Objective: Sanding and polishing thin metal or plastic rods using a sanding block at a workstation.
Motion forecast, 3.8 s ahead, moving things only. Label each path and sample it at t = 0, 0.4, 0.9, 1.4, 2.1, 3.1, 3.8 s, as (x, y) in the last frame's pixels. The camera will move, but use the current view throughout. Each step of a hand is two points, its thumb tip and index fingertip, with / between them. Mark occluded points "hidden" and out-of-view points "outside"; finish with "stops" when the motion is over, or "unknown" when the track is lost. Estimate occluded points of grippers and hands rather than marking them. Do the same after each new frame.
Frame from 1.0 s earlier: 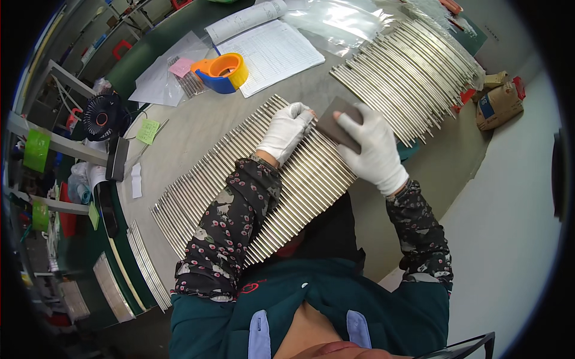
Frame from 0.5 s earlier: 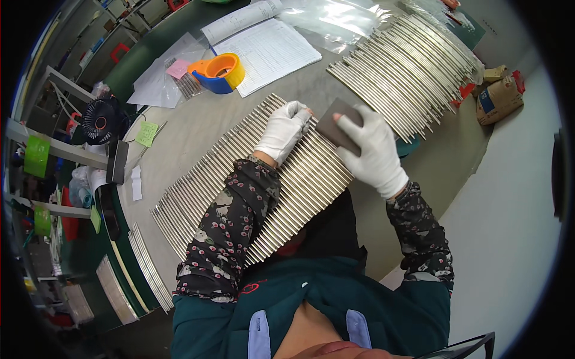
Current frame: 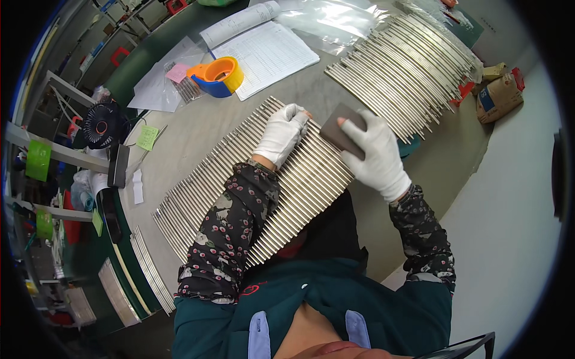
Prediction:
dark gray sanding block: (344, 129) (353, 121) (369, 115) (364, 137) (336, 169) (304, 195) (311, 204)
thin shiny metal rod: (345, 156) (347, 152) (355, 155) (325, 128) (304, 131) stops
left hand: (308, 111)/(310, 117) (307, 110)/(310, 117) (310, 108)/(312, 116) (279, 93)/(276, 85) (284, 272)/(281, 230) (209, 166)/(203, 158) (220, 153)/(214, 150)
right hand: (354, 146)/(354, 116) (351, 145)/(348, 114) (366, 135)/(370, 106) (364, 157)/(365, 126) (343, 192)/(332, 153) (309, 219)/(294, 183) (320, 234)/(300, 197)

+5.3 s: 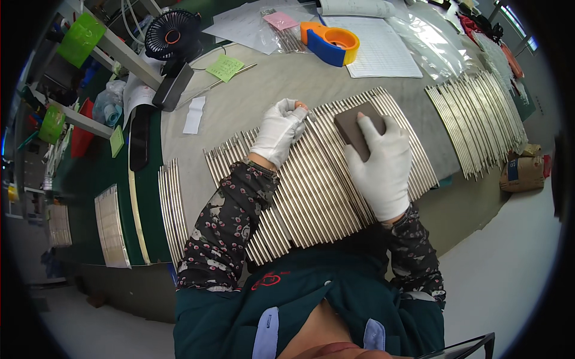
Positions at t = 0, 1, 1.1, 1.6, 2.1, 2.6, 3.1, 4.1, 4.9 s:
dark gray sanding block: (360, 128) (350, 137) (333, 149) (380, 142) (363, 175) (357, 200) (356, 199) (303, 150) (320, 145)
left hand: (305, 106)/(303, 107) (302, 103)/(300, 105) (302, 104)/(300, 106) (307, 104)/(305, 105) (283, 107)/(278, 101) (285, 121)/(278, 117) (291, 112)/(285, 110) (287, 108)/(285, 109) (284, 108)/(284, 107)
right hand: (345, 152)/(354, 121) (344, 159)/(353, 125) (340, 164)/(347, 130) (373, 162)/(382, 130) (358, 200)/(361, 165) (351, 241)/(354, 190) (349, 237)/(354, 190) (312, 162)/(318, 128) (318, 168)/(325, 136)

